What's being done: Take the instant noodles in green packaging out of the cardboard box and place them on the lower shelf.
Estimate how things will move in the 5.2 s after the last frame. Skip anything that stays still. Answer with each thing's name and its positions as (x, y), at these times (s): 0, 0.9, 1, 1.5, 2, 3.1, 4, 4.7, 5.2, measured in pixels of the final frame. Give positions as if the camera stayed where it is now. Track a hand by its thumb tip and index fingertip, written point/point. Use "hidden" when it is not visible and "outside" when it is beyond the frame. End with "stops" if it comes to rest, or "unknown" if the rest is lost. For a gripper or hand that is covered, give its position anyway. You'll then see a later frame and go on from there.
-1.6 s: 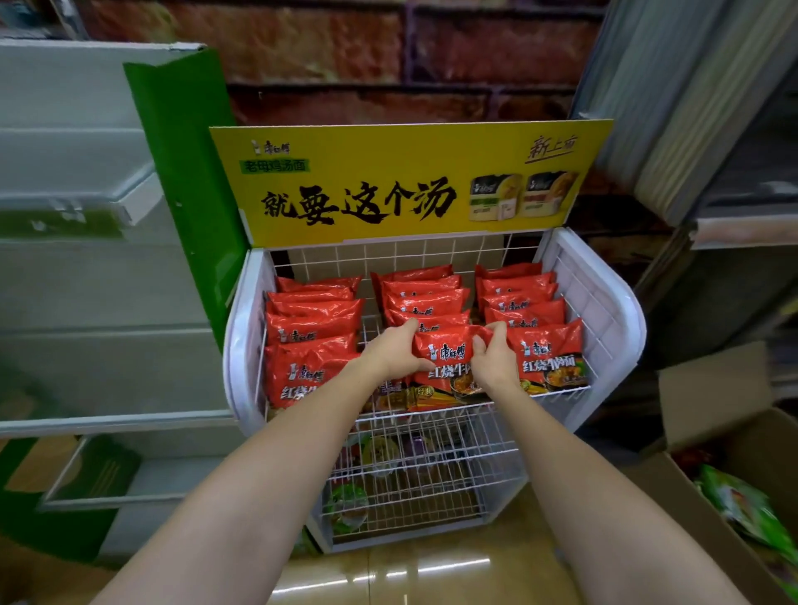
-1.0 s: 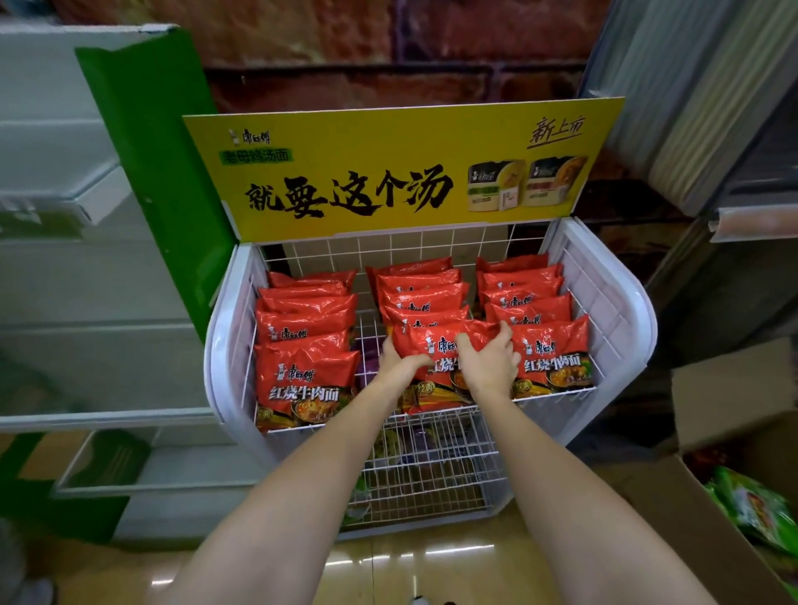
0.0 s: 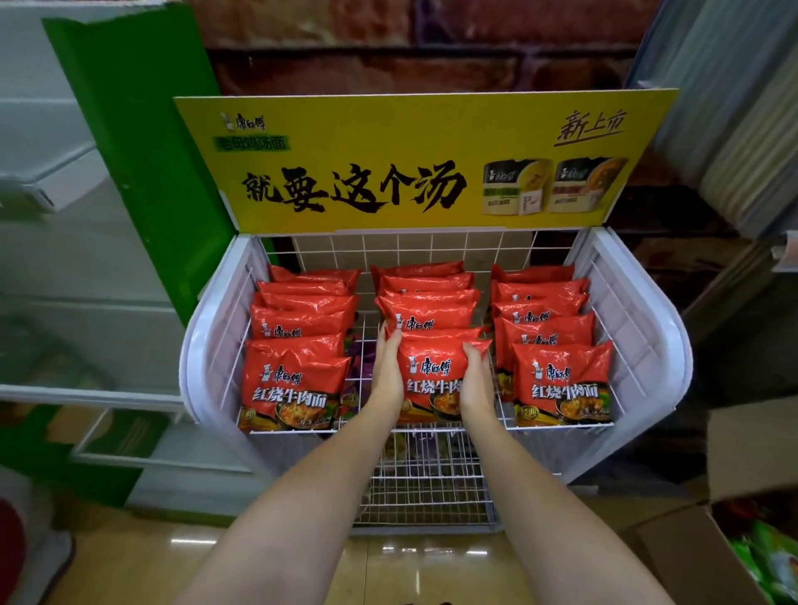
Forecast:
left hand: (405, 327)/(398, 327) (421, 329)/(401, 323) (423, 331)/(402, 322) (414, 333)/(396, 329) (341, 326)/(349, 322) (296, 337)/(302, 330) (305, 348)/(303, 321) (327, 349)/(323, 355) (393, 372)/(388, 379)
right hand: (463, 338)/(460, 342) (465, 337)/(463, 345) (464, 338)/(462, 349) (468, 333)/(488, 358) (392, 339)/(393, 330) (316, 380)/(326, 345) (306, 404)/(332, 397) (354, 365)/(358, 365) (425, 390)/(428, 393)

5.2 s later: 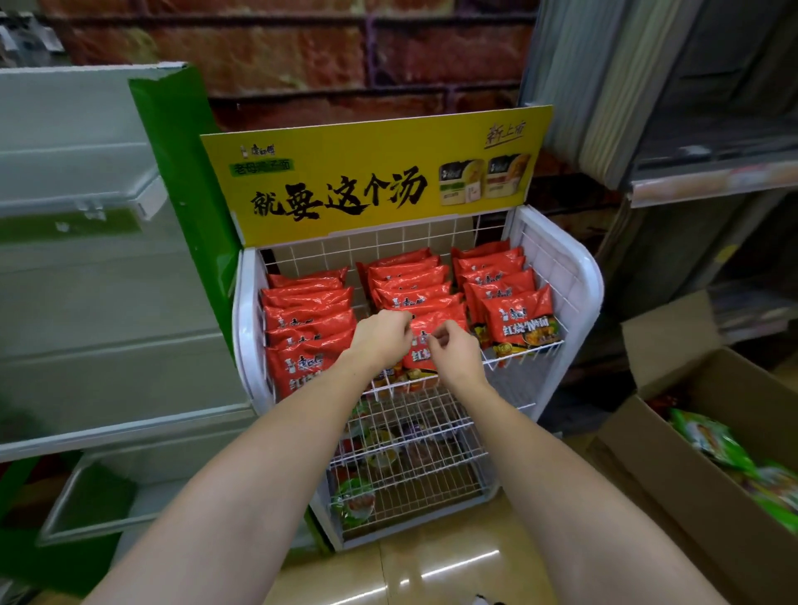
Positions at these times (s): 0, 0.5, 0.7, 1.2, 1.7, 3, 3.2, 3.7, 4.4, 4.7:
red instant noodle packet: (665, 404) (665, 404) (665, 404) (665, 404) (665, 404) (673, 399) (671, 400) (671, 396) (667, 394) (682, 374)
left hand: (406, 327)/(403, 334) (538, 349)/(532, 353) (603, 371)/(594, 373) (692, 394)/(685, 397) (687, 365)/(683, 367) (679, 357)/(690, 362) (678, 353)/(690, 361) (683, 357)/(691, 364) (677, 380)/(671, 374) (692, 390)/(668, 363)
right hand: (433, 336)/(435, 339) (565, 367)/(571, 370) (634, 395)/(639, 398) (722, 424)/(721, 426) (722, 414)/(722, 414) (658, 403)/(658, 398) (653, 402)/(654, 400) (659, 395)/(660, 400) (687, 380)/(683, 371) (709, 361)/(705, 352)

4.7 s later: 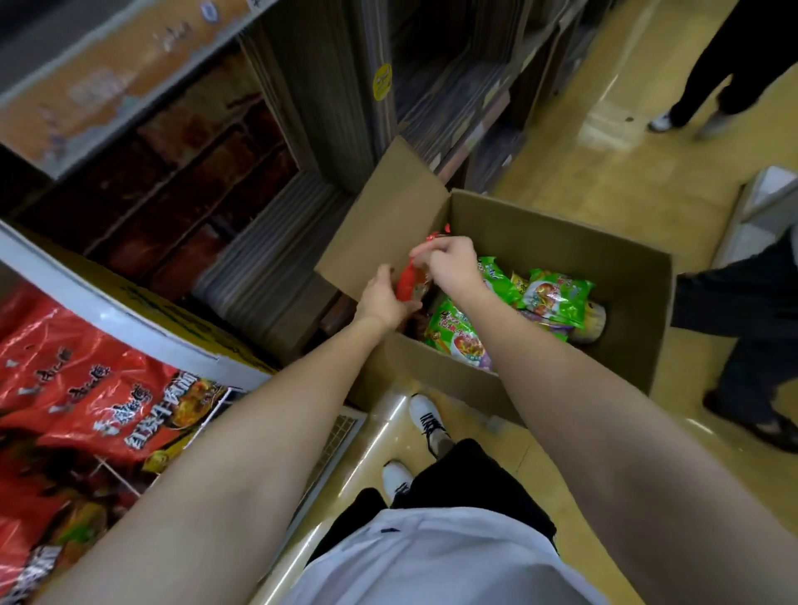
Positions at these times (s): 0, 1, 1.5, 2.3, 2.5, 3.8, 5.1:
red instant noodle packet: (414, 277) (354, 390) (324, 400) (100, 420) (125, 394) (145, 394) (173, 406)
left hand: (423, 306)/(393, 277) (361, 407)/(340, 391) (299, 422)/(265, 405) (21, 462)/(9, 434) (60, 432)/(52, 417) (153, 428)/(87, 380) (66, 395)/(50, 372)
right hand: (421, 265)/(411, 260) (363, 392)/(365, 353) (326, 403)/(336, 371) (82, 516)/(156, 410) (101, 496)/(166, 389) (149, 445)/(95, 329) (83, 362)/(60, 330)

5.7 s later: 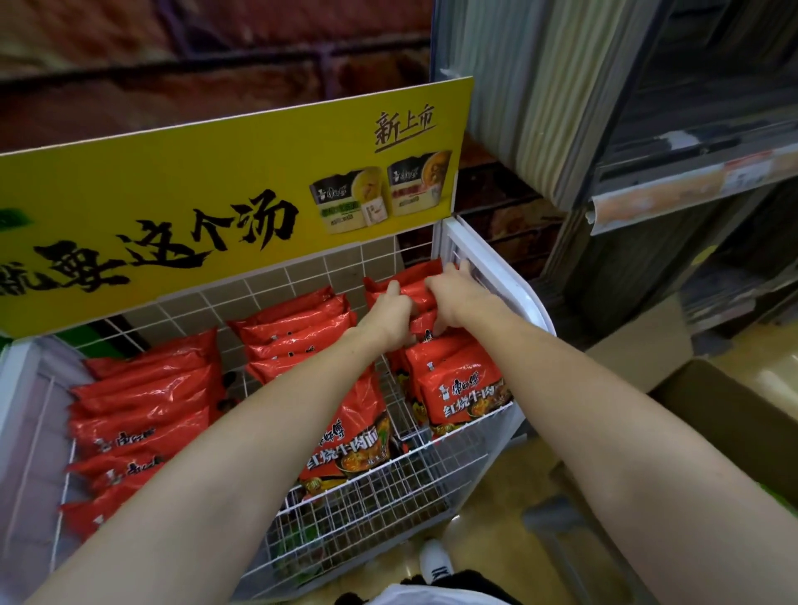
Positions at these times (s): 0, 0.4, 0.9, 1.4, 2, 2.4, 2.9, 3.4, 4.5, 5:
left hand: (411, 344)/(408, 326) (416, 334)/(412, 320) (387, 301)/(394, 289) (377, 294)/(381, 287) (380, 294)/(381, 289) (420, 325)/(410, 321) (443, 385)/(436, 356) (461, 393)/(464, 381) (759, 529)/(755, 524) outside
right hand: (436, 336)/(431, 293) (434, 315)/(429, 298) (431, 289)/(417, 277) (421, 280)/(416, 277) (435, 282)/(421, 280) (443, 311)/(441, 307) (463, 353)/(460, 345) (494, 388)/(490, 378) outside outside

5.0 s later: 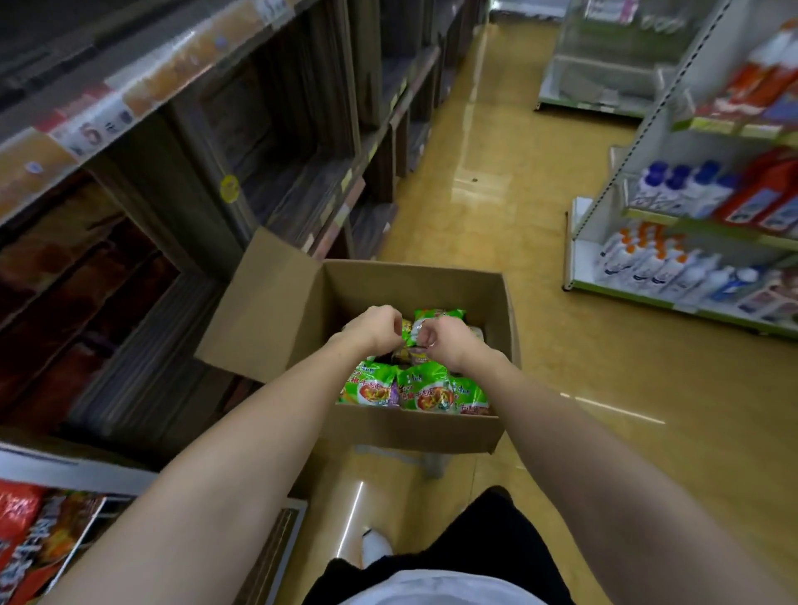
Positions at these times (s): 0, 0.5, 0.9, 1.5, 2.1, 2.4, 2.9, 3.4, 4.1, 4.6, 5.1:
green instant noodle packet: (428, 389) (428, 389) (428, 389) (441, 393) (432, 398) (413, 380) (351, 324) (333, 341) (335, 404) (296, 481) outside
green instant noodle packet: (470, 397) (470, 397) (470, 397) (471, 402) (462, 402) (432, 376) (381, 341) (373, 333) (352, 385) (329, 469) (267, 585)
left hand: (400, 340)/(396, 339) (424, 317)/(422, 316) (422, 350)/(415, 346) (442, 377)/(439, 358) (422, 382)/(419, 370) (413, 353)/(399, 357) (323, 342)/(342, 322) (300, 346)/(325, 321) (292, 386)/(315, 371) (249, 450)/(250, 432) (200, 539)/(201, 538)
right hand: (431, 349)/(426, 343) (450, 317)/(442, 315) (450, 348)/(441, 345) (453, 383)/(446, 369) (448, 387)/(441, 380) (437, 373)/(426, 371) (396, 340)/(399, 335) (390, 324)/(375, 305) (332, 358)/(327, 353) (279, 466)/(287, 434) (238, 564)/(246, 552)

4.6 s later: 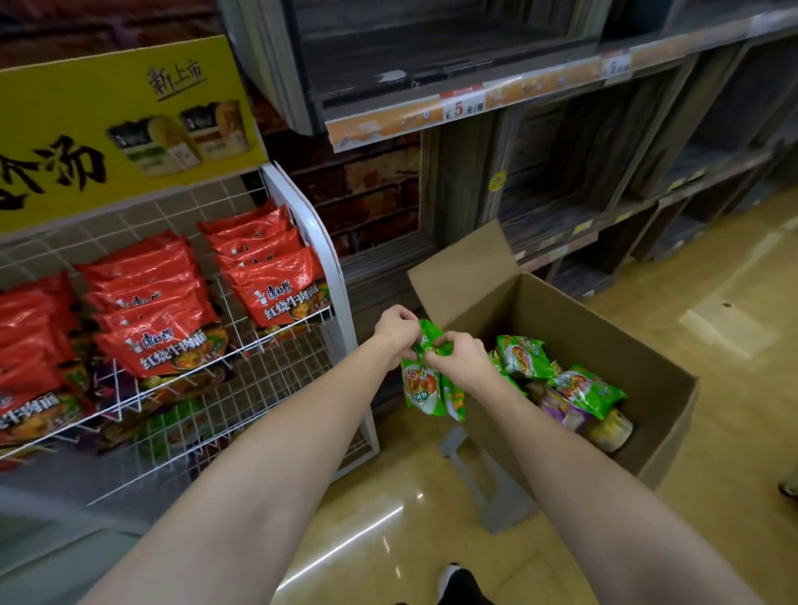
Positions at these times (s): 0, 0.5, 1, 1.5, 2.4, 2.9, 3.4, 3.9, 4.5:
green instant noodle packet: (423, 375) (341, 413) (302, 427) (301, 432) (240, 504) (259, 516) (294, 473) (281, 453) (280, 448)
green instant noodle packet: (450, 380) (361, 416) (300, 423) (303, 410) (235, 466) (262, 483) (286, 466) (280, 449) (277, 438)
left hand: (411, 335)/(419, 324) (359, 358)/(358, 359) (290, 414)/(287, 392) (280, 387)/(281, 396) (241, 419)/(263, 439) (244, 452)/(268, 462) (274, 441)/(271, 437) (261, 423)/(265, 420) (264, 422)/(270, 418)
right hand: (424, 354)/(436, 345) (365, 389)/(371, 390) (335, 397)/(329, 399) (341, 382)/(339, 382) (256, 443)/(277, 435) (284, 461)/(300, 456) (299, 446)/(308, 435) (287, 428)/(300, 414) (282, 419)/(302, 403)

